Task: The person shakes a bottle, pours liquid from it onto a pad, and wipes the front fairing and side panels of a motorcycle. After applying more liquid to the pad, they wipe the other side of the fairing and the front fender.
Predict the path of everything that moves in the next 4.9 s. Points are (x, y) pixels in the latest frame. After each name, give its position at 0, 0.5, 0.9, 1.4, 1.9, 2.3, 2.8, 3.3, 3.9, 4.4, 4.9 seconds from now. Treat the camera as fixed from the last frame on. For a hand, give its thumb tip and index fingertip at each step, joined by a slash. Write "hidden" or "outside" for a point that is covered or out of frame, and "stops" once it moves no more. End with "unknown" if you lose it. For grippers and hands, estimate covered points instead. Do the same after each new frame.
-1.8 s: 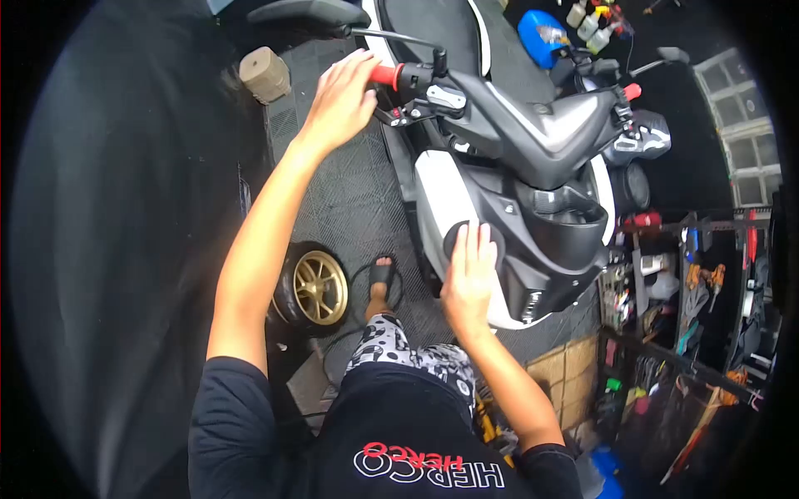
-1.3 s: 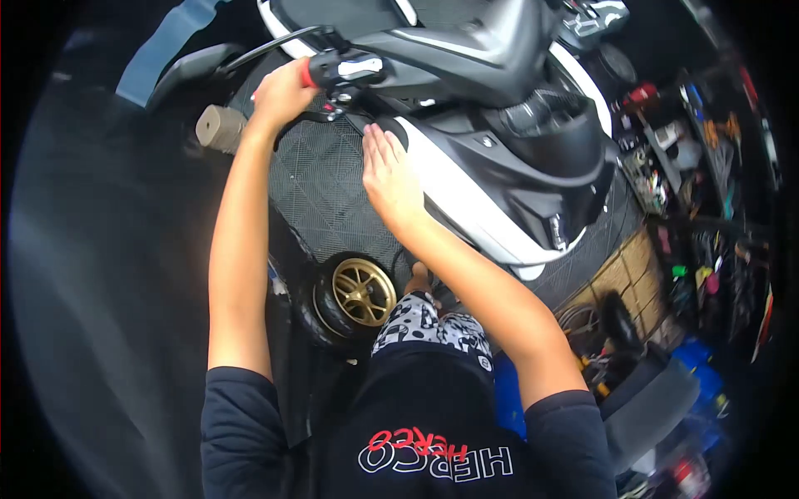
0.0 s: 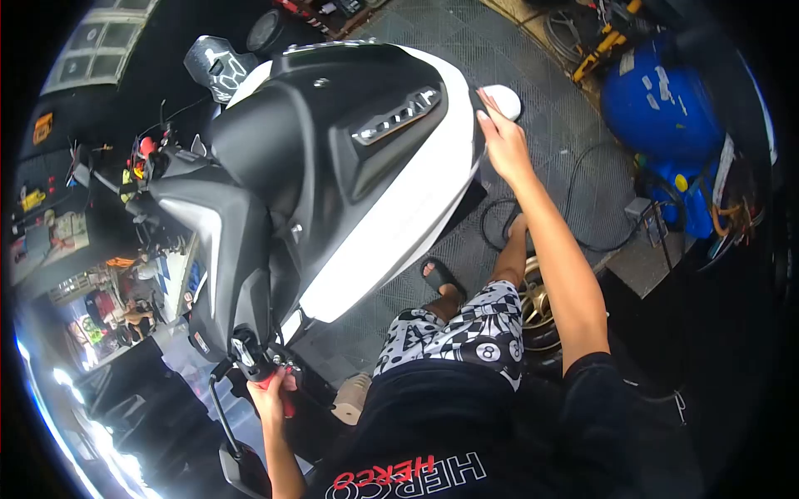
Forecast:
round black foam pad: (482, 115) (415, 87) (407, 78) (458, 160) (435, 191) (427, 206) (429, 203) (463, 150) (464, 138) (423, 229) (446, 199)
left hand: (279, 368)/(281, 371) (249, 380)/(246, 377) (235, 383)/(237, 378) (251, 376)/(253, 368) (248, 366)/(252, 362) (252, 364)/(253, 371) (249, 368)/(248, 365) (246, 372)/(249, 365) (240, 375)/(245, 379) (244, 372)/(248, 368) (244, 373)/(248, 366)
right hand: (480, 116)/(481, 93) (424, 110)/(409, 83) (418, 93)/(404, 76) (452, 181)/(464, 154) (425, 204)/(440, 184) (415, 222)/(435, 200) (416, 216)/(436, 188) (453, 163)/(458, 153) (459, 154)/(462, 135) (408, 250)/(415, 224) (434, 216)/(440, 193)

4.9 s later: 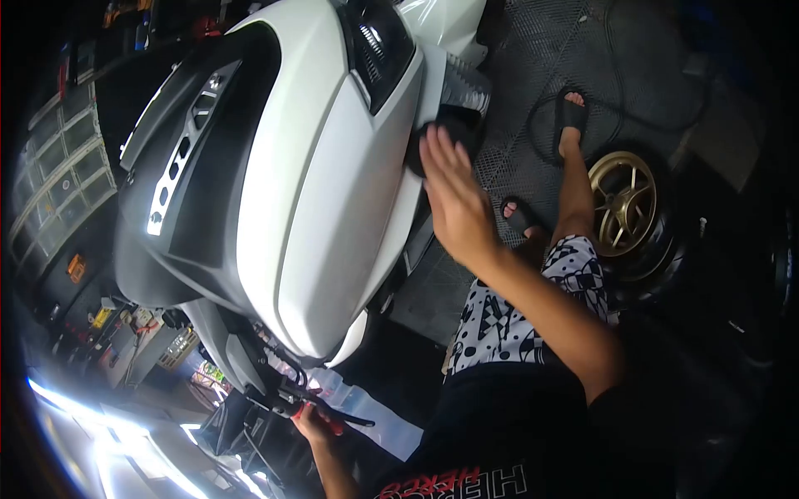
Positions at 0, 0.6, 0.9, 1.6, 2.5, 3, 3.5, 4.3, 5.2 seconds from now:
round black foam pad: (438, 150) (464, 163) (440, 126) (412, 31) (367, 12) (365, 11) (409, 6) (258, 103) (201, 111)
left hand: (309, 401)/(314, 391) (308, 401)/(314, 395) (308, 397)/(313, 388) (301, 407)/(298, 403) (300, 396)/(306, 398) (305, 404)/(315, 405) (339, 431)/(336, 422) (301, 439)/(298, 431) (341, 437)/(334, 430)
right hand: (431, 179)/(426, 146) (474, 149)/(461, 163) (425, 146)/(428, 107) (416, 45)/(418, 24) (377, 11)/(373, 20) (381, 8)/(377, 13) (413, 0)/(409, 7) (259, 95)/(262, 112) (204, 98)/(200, 115)

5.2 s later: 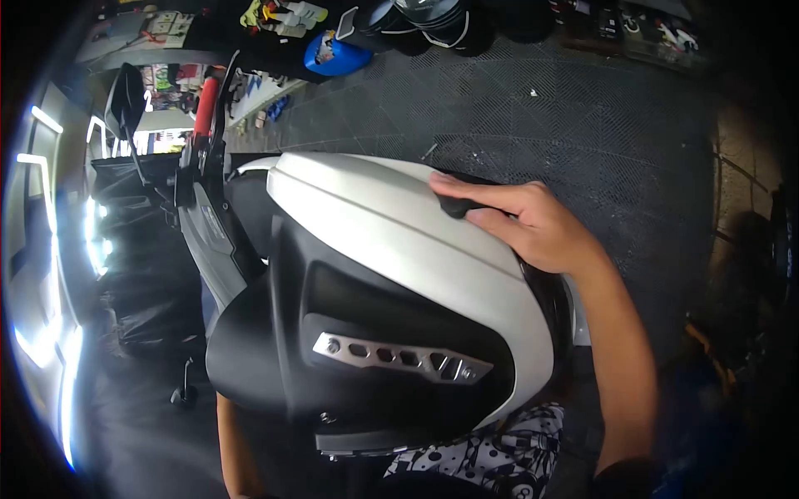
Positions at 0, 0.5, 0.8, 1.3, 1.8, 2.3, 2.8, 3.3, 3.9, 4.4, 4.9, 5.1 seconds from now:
round black foam pad: (459, 203) (472, 253) (400, 198) (297, 169) (316, 187) (350, 216) (412, 431) (313, 372) (313, 359) (291, 323) (474, 400) (524, 425)
left hand: (229, 369)/(226, 357) (242, 371)/(231, 354) (252, 364)/(238, 348) (247, 356)/(241, 353) (254, 357)/(249, 347) (244, 349)/(233, 340) (237, 328)/(230, 323) (244, 320)/(236, 312) (244, 301)/(245, 300) (245, 307)/(244, 304) (252, 328)/(229, 318) (327, 384)/(315, 381)
right hand: (482, 215)/(452, 189) (481, 292)/(450, 256) (417, 233)/(384, 192) (320, 181)/(290, 175) (296, 164)/(295, 155) (386, 238)/(341, 225) (439, 454)/(401, 443) (330, 378)/(304, 367) (334, 374)/(310, 360) (308, 338)/(300, 330) (493, 437)/(468, 415) (525, 428)/(526, 406)

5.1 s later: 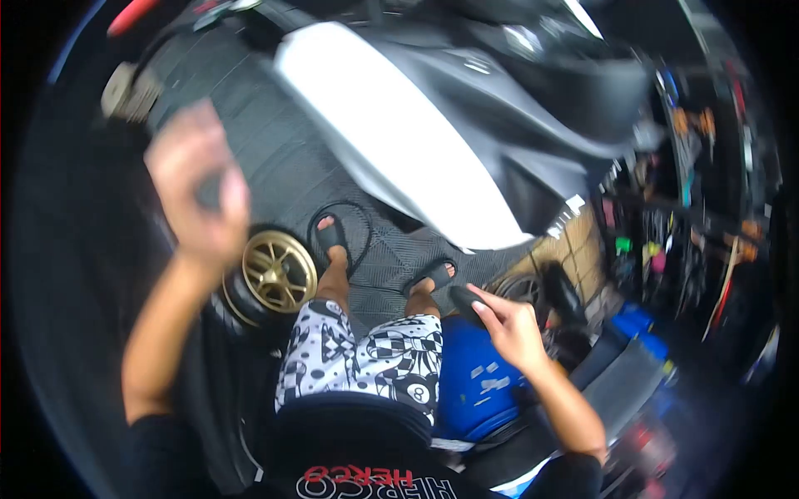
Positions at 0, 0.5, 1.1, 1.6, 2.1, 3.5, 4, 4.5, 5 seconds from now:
round black foam pad: (466, 303) (444, 251) (435, 196) (437, 166) (434, 154) (429, 145) (439, 208) (451, 209) (458, 199)
left hand: (247, 168)/(238, 151) (431, 250)/(425, 241) (342, 278)/(339, 256) (414, 184)/(412, 170) (412, 160)/(399, 161) (405, 159)/(394, 160) (417, 167)/(409, 173) (422, 170)/(414, 177) (436, 171)/(429, 176)
right hand: (473, 305)/(467, 285) (463, 242)/(449, 233) (421, 203)/(432, 185) (429, 179)/(437, 163) (430, 162)/(437, 149) (429, 160)/(427, 142) (433, 216)/(436, 199) (445, 217)/(453, 200) (448, 201)/(462, 189)

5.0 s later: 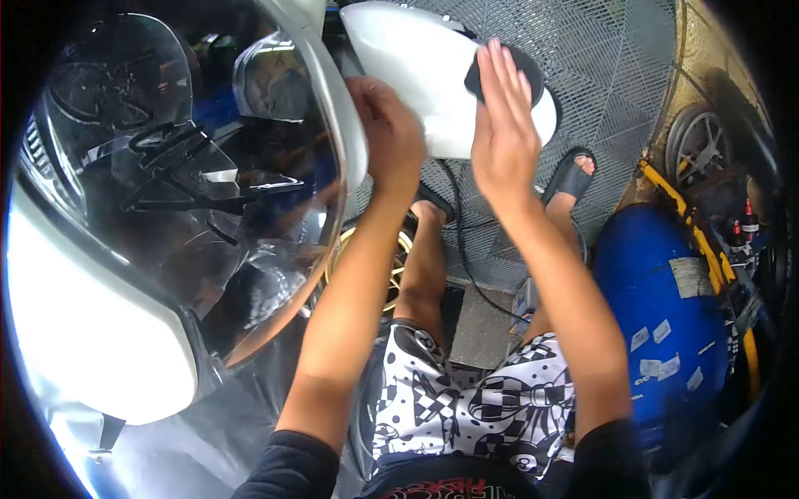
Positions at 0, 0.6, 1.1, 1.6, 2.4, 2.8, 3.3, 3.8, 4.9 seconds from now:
round black foam pad: (504, 79) (524, 140) (399, 112) (378, 118) (544, 201) (544, 179) (578, 120) (579, 51) (590, 111)
motorcycle front wheel with white fender: (443, 81) (443, 81) (443, 81) (443, 81) (443, 81) (440, 109) (440, 88) (419, 67) (456, 29)
left hand: (376, 80)/(389, 94) (378, 209)/(385, 205) (397, 197)/(396, 188) (368, 203)/(382, 186) (340, 189)/(330, 172) (331, 171)/(330, 152) (336, 155)/(321, 144) (349, 137)/(337, 128) (488, 205)/(471, 178)
right hand: (489, 99)/(486, 51) (514, 162)/(500, 124) (409, 158)/(388, 129) (379, 170)/(355, 136) (571, 188)/(563, 185) (563, 160)/(553, 165) (585, 103)/(584, 107) (582, 35)/(576, 29) (606, 115)/(595, 105)

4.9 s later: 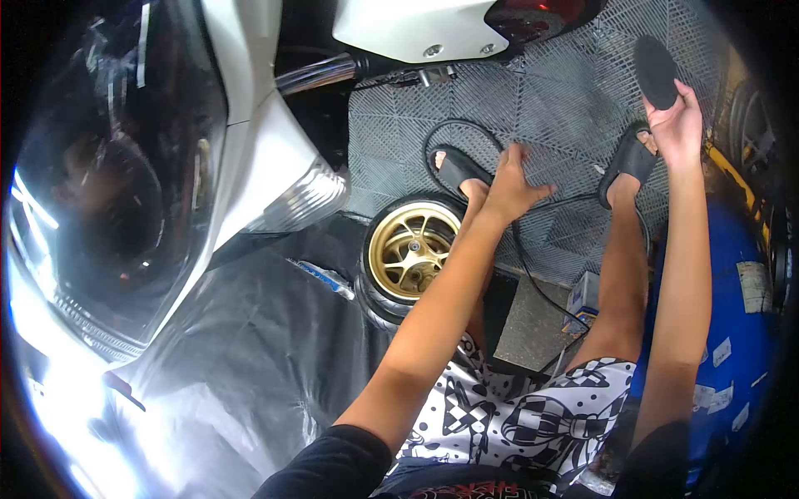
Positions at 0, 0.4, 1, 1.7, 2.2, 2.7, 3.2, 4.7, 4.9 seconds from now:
round black foam pad: (654, 72) (650, 42) outside outside hidden outside outside (560, 55) (551, 72)
left hand: (542, 184)/(522, 151) (500, 229)/(476, 187) (429, 372)/(427, 379) (410, 393)/(405, 381) (446, 382)/(405, 366) (457, 365)/(412, 350) (448, 362)/(405, 355) (453, 329)/(409, 315) (453, 328)/(409, 312)
right hand: (673, 78)/(659, 66) (683, 55)/(666, 41) outside (446, 46)/outside unknown

